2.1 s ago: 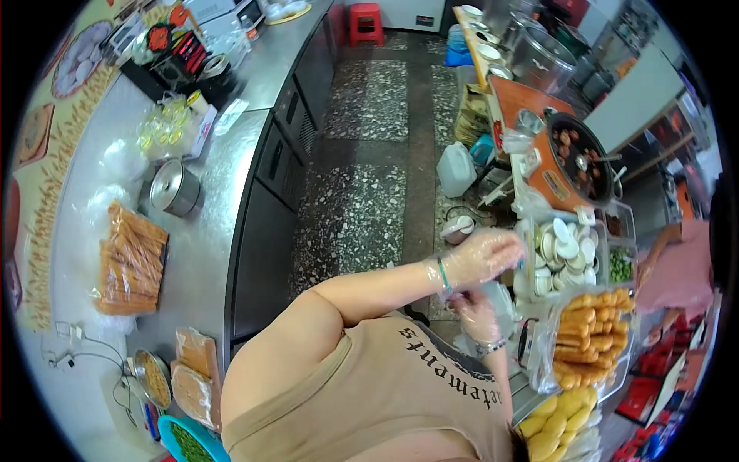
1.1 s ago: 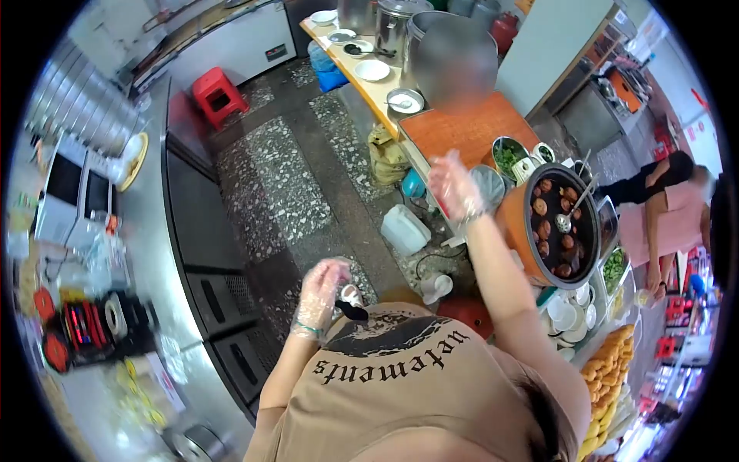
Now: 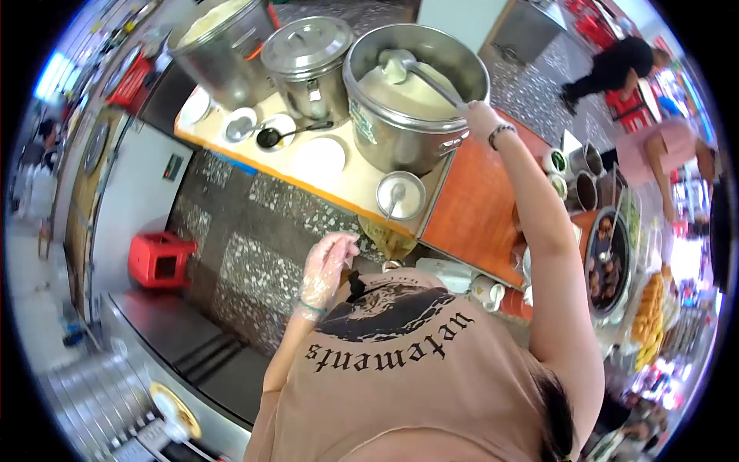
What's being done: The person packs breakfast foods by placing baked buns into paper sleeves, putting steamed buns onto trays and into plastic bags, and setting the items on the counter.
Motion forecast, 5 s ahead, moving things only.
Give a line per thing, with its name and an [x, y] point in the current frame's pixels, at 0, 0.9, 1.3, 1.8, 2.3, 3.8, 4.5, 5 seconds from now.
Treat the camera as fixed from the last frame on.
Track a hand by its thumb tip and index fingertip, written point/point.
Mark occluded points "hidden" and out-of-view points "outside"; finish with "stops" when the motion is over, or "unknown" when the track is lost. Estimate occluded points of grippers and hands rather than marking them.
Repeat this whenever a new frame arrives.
long-handled steel ladle: [419, 74] [368, 128] [329, 162] [351, 166] [356, 165] [356, 165] hidden hidden
left hand: [345, 243]/[355, 240] [347, 206]/[357, 210] [310, 218]/[322, 220] [280, 223]/[292, 223] [292, 207]/[303, 211] [578, 425]/[582, 420] [605, 423]/[605, 423] [625, 409]/[626, 408]
right hand: [464, 122]/[464, 115] [411, 200]/[403, 194] [385, 196]/[390, 204] [416, 185]/[424, 176] [449, 171]/[444, 177] [582, 395]/[581, 391] [608, 405]/[606, 406] [627, 399]/[627, 400]

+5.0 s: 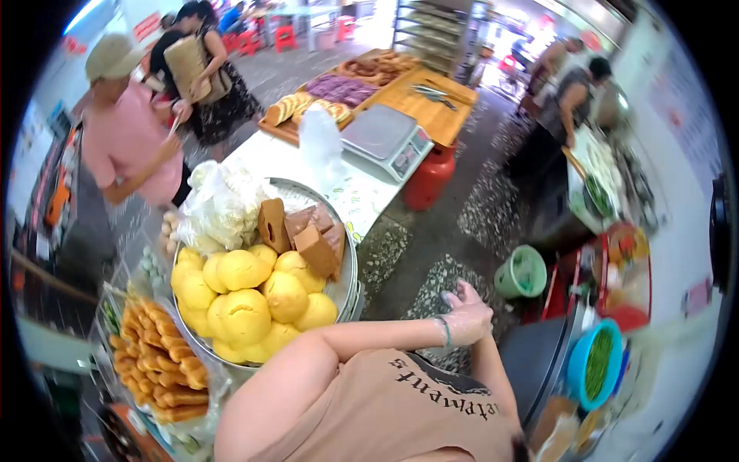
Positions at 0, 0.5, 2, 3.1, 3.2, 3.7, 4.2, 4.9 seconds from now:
left hand: [470, 314]/[471, 301] [443, 193]/[439, 186] [374, 128]/[371, 127] [367, 124]/[367, 135] [371, 129]/[370, 139] [355, 130]/[353, 131] [421, 129]/[420, 127] [514, 99]/[513, 102]
right hand: [447, 298]/[459, 283] [408, 205]/[404, 190] [332, 139]/[325, 140] [326, 96]/[320, 92] [320, 90]/[315, 81] [352, 123]/[337, 126] [415, 119]/[403, 123] [519, 105]/[507, 109]

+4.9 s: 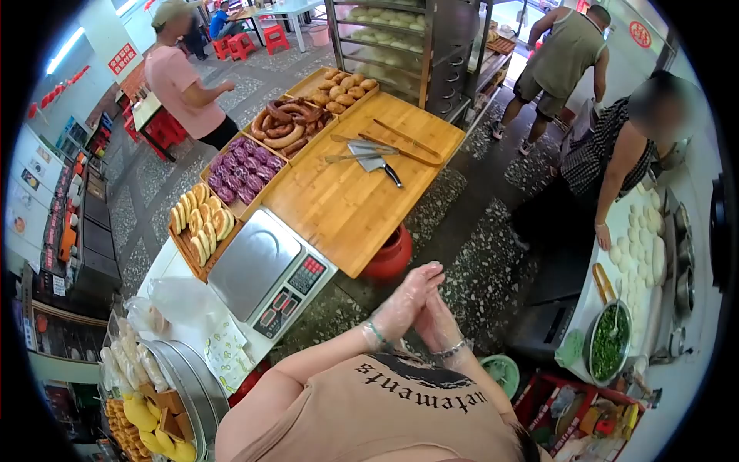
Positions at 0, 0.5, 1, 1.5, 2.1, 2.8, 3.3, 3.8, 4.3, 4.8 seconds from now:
left hand: [422, 283]/[436, 266] [442, 120]/[455, 119] [484, 85]/[490, 91] [508, 60]/[510, 64] [499, 33]/[501, 35] [495, 19]/[490, 21] [489, 15]/[485, 14] [508, 8]/[503, 9] outside outside
right hand: [434, 296]/[424, 274] [444, 195]/[442, 204] [499, 132]/[495, 139] [522, 91]/[522, 97] [513, 52]/[513, 57] [499, 34]/[494, 32] [493, 36]/[485, 32] [494, 37]/[489, 40] [491, 27]/[488, 25] [491, 24]/[488, 24]

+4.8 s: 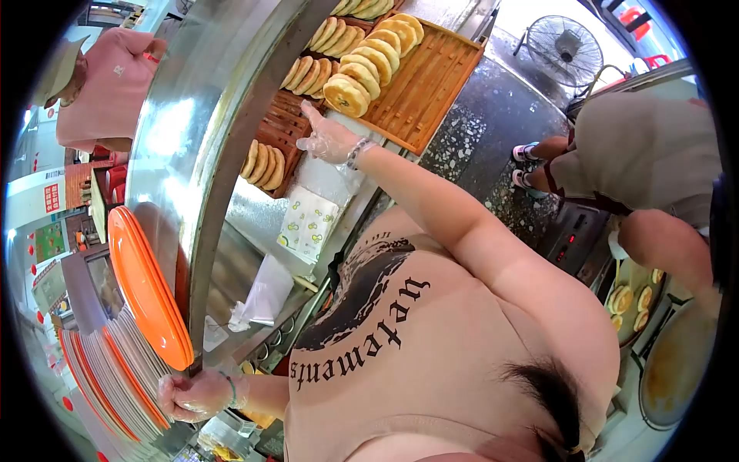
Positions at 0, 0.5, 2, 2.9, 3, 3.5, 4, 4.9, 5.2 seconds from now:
white paper sleeve with green print: [308, 224] [308, 224] [308, 224] [320, 223] [321, 223] [328, 222] [324, 223] [315, 226] [349, 231]
left hand: [164, 389]/[165, 382] [164, 392]/[165, 385] [167, 385]/[143, 377] [173, 377]/[147, 368] [173, 383]/[147, 372] [300, 233]/[300, 236] [303, 213]/[301, 214] [296, 214]/[313, 202] [315, 240]/[318, 232]
right hand: [301, 147]/[312, 105] [311, 96]/[329, 59] [360, 27]/[375, 10] [276, 15]/[262, 19] [281, 15]/[262, 23] [306, 19]/[283, 5] [361, 173]/[347, 166] [323, 211]/[329, 207] [343, 267]/[325, 266]

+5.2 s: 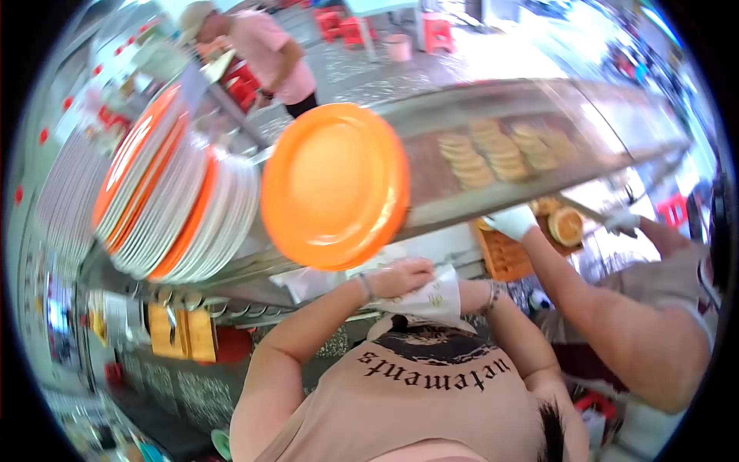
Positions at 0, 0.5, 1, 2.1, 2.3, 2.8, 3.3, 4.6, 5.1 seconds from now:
white paper sleeve with green print: [425, 296] [383, 301] [384, 284] [437, 268] [437, 268] [438, 255] [454, 236] [429, 198] [454, 207]
left hand: [427, 281]/[428, 278] [366, 284]/[366, 282] [372, 271]/[377, 264] [420, 256]/[419, 264] [422, 256]/[421, 265] [423, 242]/[423, 249] [442, 224]/[438, 227] [443, 202]/[439, 193] [454, 202]/[457, 195]
right hand: [430, 313]/[414, 302] [381, 304]/[378, 300] [444, 280]/[446, 269] [486, 126]/[488, 128] [478, 129]/[480, 129] [492, 137]/[493, 135] [497, 142]/[498, 138] [468, 182]/[462, 183] [458, 194]/[451, 193]

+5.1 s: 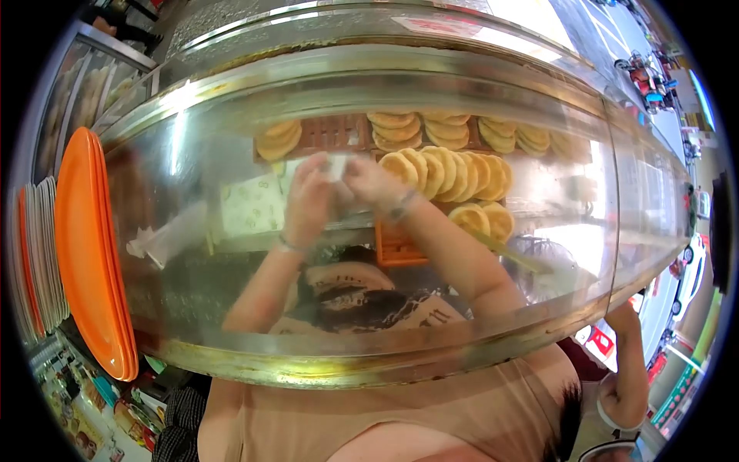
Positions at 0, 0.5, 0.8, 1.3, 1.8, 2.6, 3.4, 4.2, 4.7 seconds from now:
white paper sleeve with green print: [336, 179] [333, 188] [312, 189] [259, 206] [247, 195] [252, 213] [218, 252] [132, 363] [81, 332]
round flat baked bun: hidden hidden hidden [369, 129] [289, 222] [245, 196] [210, 239] [129, 360] [79, 331]
left hand: [326, 184]/[331, 177] [299, 190]/[301, 186] [297, 195]/[297, 193] [260, 209]/[249, 194] [261, 210]/[250, 204] [233, 214]/[232, 215] [203, 250]/[212, 236] [129, 367]/[133, 364] [80, 339]/[81, 339]
right hand: [336, 173]/[331, 165] [344, 167]/[343, 174] [428, 88]/[438, 84] [388, 119]/[377, 116] [285, 211]/[282, 205] [250, 192]/[250, 187] [214, 253]/[205, 249] [132, 361]/[132, 358] [79, 326]/[80, 325]

